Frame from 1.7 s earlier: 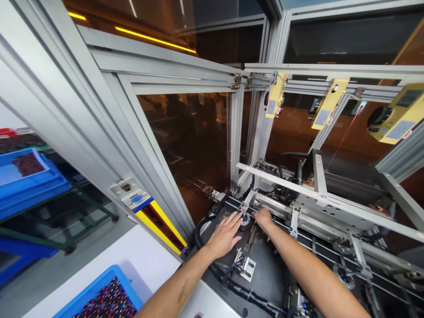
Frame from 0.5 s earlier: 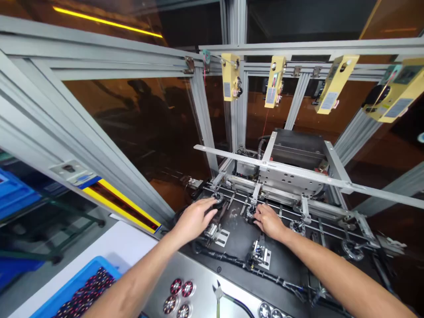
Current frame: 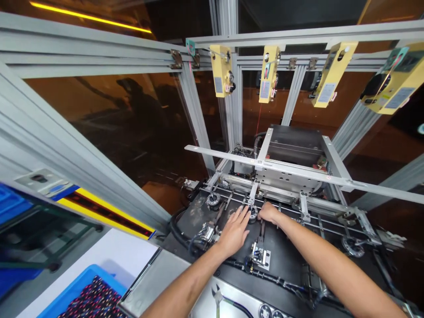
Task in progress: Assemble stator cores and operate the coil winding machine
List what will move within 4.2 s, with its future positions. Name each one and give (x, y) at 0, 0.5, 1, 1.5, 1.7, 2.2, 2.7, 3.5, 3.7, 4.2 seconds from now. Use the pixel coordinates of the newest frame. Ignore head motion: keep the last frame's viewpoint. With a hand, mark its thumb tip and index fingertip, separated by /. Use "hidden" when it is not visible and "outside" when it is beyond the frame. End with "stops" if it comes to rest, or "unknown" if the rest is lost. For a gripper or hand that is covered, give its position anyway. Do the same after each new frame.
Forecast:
left hand: (245, 230)/(253, 213) (243, 233)/(255, 214) (243, 231)/(254, 216) (291, 254)/(299, 232) (293, 262)/(300, 233) (296, 264)/(301, 233) (326, 257)/(323, 242) (340, 276)/(360, 255) (338, 275)/(359, 254) (337, 274)/(361, 256)

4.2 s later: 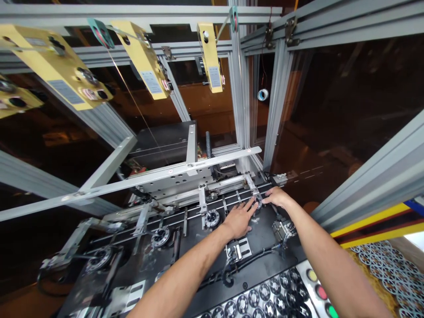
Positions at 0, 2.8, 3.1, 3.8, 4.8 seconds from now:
left hand: (249, 231)/(259, 205) outside unknown

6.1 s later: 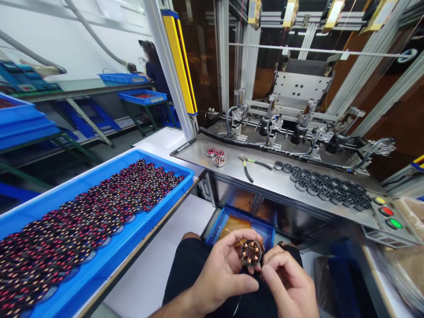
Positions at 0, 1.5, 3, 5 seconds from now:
copper-wound stator core: (250, 253) (252, 258) (260, 268) (272, 266)
left hand: (259, 288)/(255, 240) (261, 277)/(260, 247) (260, 288)/(267, 255) (261, 304)/(269, 279)
right hand: (266, 266)/(266, 279) (269, 275)/(267, 268) (284, 294)/(285, 277) (289, 271)/(287, 281)

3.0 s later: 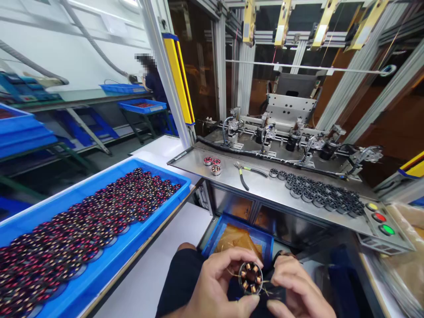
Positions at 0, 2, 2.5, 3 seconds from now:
copper-wound stator core: (251, 277) (263, 275) (266, 287) (267, 287)
left hand: (251, 299)/(258, 263) (250, 314)/(258, 288) (257, 289)/(261, 279) (266, 308)/(266, 281)
right hand: (274, 304)/(274, 285) (281, 280)/(278, 290) unknown

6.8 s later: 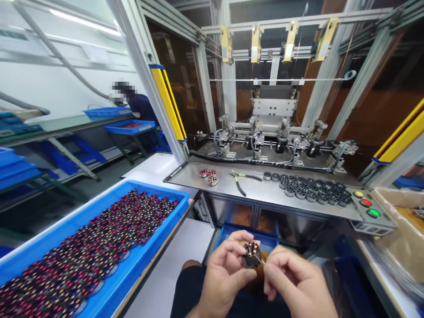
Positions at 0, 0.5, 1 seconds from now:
copper-wound stator core: (251, 254) (253, 261) (264, 272)
left hand: (255, 277)/(245, 256) (258, 291)/(247, 263) (273, 294)/(266, 258)
right hand: (264, 264)/(267, 284) (275, 267)/(248, 273) (271, 280)/(268, 261)

